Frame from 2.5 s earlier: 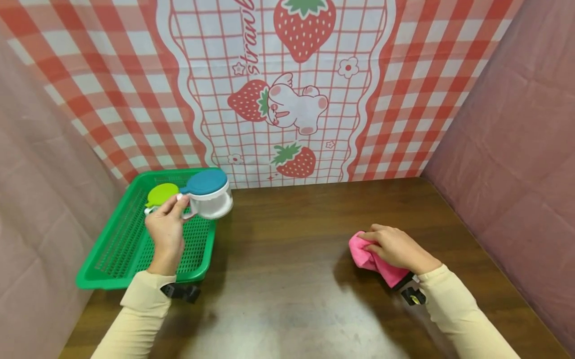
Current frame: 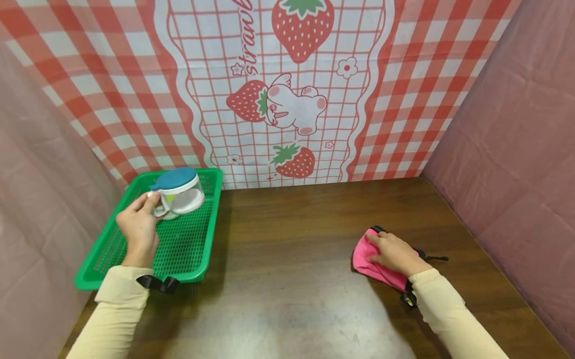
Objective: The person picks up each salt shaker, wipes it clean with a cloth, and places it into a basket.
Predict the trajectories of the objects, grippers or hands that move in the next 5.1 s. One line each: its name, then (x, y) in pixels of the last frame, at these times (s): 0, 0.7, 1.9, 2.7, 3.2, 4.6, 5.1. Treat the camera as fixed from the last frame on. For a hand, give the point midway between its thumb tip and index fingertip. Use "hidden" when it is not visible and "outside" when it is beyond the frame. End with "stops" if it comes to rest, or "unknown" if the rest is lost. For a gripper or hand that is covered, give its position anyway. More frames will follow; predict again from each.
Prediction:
clear salt shaker with blue lid: (180, 191) (174, 187) (179, 186) (191, 192) (199, 196) (198, 200) (196, 200)
left hand: (165, 190) (160, 184) (167, 182) (182, 187) (193, 192) (192, 207) (190, 212)

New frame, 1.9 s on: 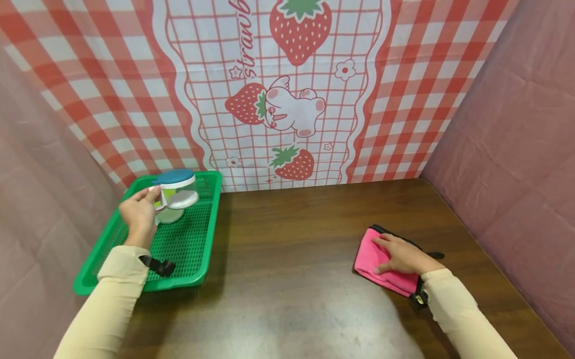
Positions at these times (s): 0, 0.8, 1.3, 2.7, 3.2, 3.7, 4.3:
clear salt shaker with blue lid: (178, 188) (190, 195) (198, 198) stops
left hand: (166, 185) (181, 190) (193, 194) (192, 210) (190, 215) (190, 215) (190, 210)

